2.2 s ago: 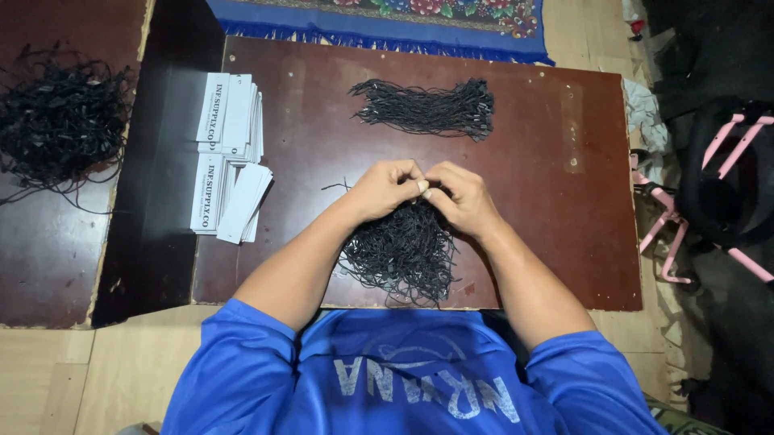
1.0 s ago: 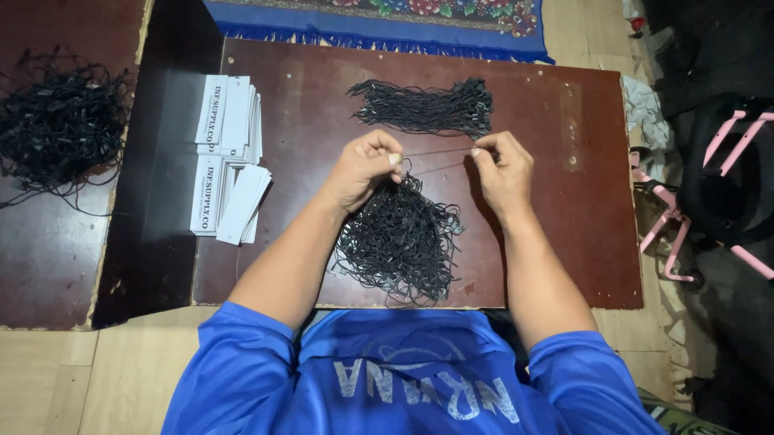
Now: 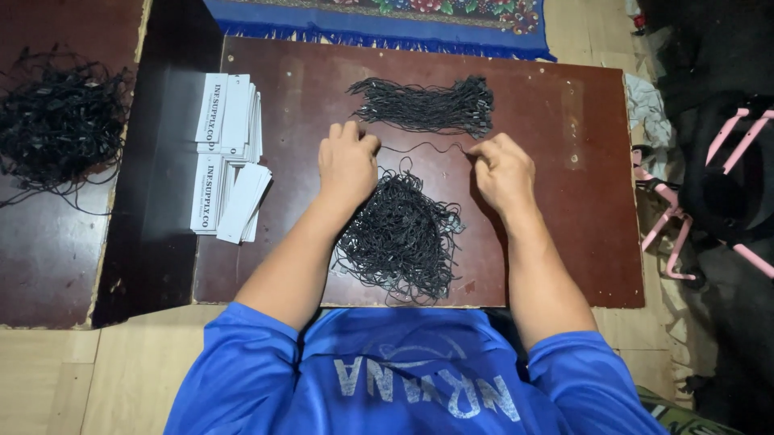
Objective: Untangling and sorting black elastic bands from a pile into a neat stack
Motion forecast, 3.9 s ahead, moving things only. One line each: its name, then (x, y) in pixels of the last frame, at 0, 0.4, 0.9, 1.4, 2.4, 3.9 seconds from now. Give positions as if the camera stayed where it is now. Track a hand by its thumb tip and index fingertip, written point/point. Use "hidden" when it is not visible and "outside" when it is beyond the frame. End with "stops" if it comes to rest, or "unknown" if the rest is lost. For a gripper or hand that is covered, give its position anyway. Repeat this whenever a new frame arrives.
left hand: (371, 154)/(374, 152) (374, 156)/(370, 133) (388, 158)/(376, 119) (423, 173)/(413, 139) (404, 158)/(407, 142) (365, 126)/(361, 104)
right hand: (482, 158)/(471, 155) (484, 156)/(478, 150) (477, 154)/(477, 139) (433, 168)/(438, 140) (441, 169)/(438, 156) (452, 165)/(445, 162)

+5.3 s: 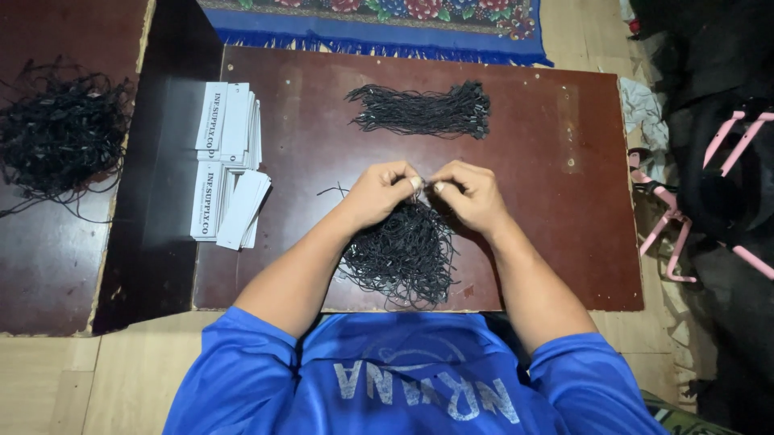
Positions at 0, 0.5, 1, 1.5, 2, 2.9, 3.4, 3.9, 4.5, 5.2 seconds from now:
black elastic band: (427, 185) (424, 193) (434, 183) (438, 192) (440, 156) (425, 145) (426, 145) (427, 137) (426, 136) hidden
left hand: (416, 183)/(421, 187) (418, 189)/(431, 184) (406, 192)/(418, 192) (432, 212)/(435, 203) (399, 171)/(398, 174) (358, 148)/(360, 142) (378, 168)/(374, 144) (383, 165)/(370, 138) (385, 162)/(370, 133) (415, 181)/(408, 147)
right hand: (438, 182)/(432, 183) (426, 195)/(423, 186) (453, 164)/(443, 160) (443, 174)/(441, 173) (483, 146)/(479, 143) (496, 151)/(486, 145) (485, 159)/(478, 153) (478, 158)/(475, 147) (468, 162)/(470, 146) (434, 175)/(437, 151)

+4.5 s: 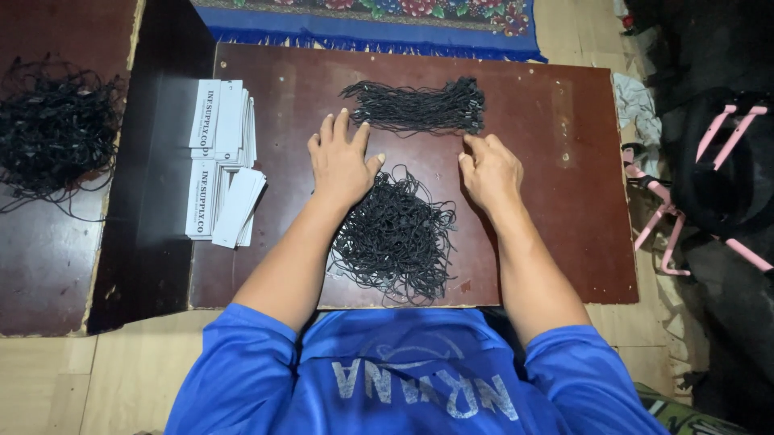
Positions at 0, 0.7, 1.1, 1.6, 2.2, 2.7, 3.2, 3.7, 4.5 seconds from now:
black elastic band: hidden hidden hidden hidden hidden hidden (406, 171) (415, 176) (419, 184)
left hand: (380, 159)/(365, 129) (411, 177)/(403, 143) (407, 171)/(401, 139) (397, 170)/(393, 165) (398, 179)/(393, 178) (387, 179)/(385, 177) (390, 173)/(389, 169) (407, 180)/(405, 172) (421, 189)/(419, 187)
right hand: (463, 158)/(465, 141) (429, 171)/(432, 147) (428, 174)/(423, 163) (415, 204)/(416, 196) (416, 198)/(420, 194) (409, 184)/(415, 185) (422, 174)/(423, 172) (424, 183)/(418, 179) (423, 186)/(422, 186)

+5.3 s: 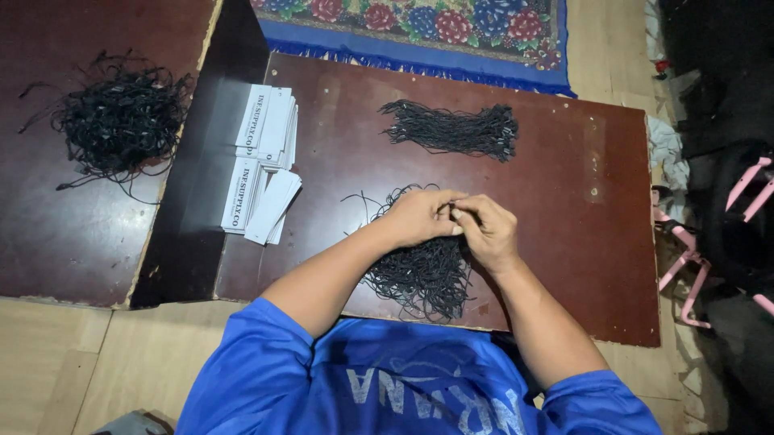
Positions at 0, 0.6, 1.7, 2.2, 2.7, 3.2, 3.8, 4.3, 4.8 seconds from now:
black elastic band: (451, 210) (455, 202) (458, 186) (445, 170) (451, 168) (450, 168) (451, 157) (451, 157) hidden
left hand: (459, 230)/(465, 198) (458, 216)/(466, 183) (439, 183)/(445, 187) (403, 157)/(393, 159) (380, 153)/(386, 140) (399, 165)/(405, 161) (420, 184)/(420, 174) (438, 193)/(434, 163) (433, 182)/(430, 166)
right hand: (458, 209)/(455, 203) (469, 203)/(460, 189) (485, 193)/(483, 188) (492, 181)/(492, 175) (513, 174)/(511, 163) (500, 187)/(493, 181) (480, 188)/(477, 178) (462, 191)/(469, 168) (458, 204)/(454, 188)

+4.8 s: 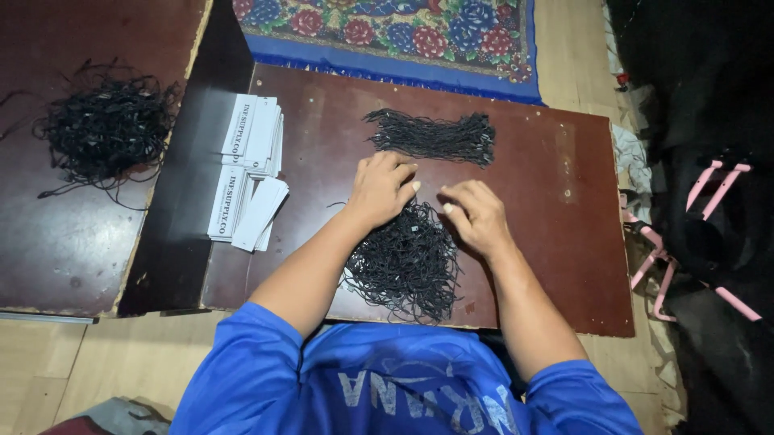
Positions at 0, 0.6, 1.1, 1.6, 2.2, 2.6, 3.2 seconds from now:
left hand: (418, 186)/(415, 171) (419, 209)/(416, 204) stops
right hand: (443, 207)/(439, 191) (438, 225)/(438, 219) (436, 225)/(437, 221) (440, 220)/(441, 215) (443, 211)/(442, 210) (446, 208)/(437, 199) (451, 204)/(440, 194)

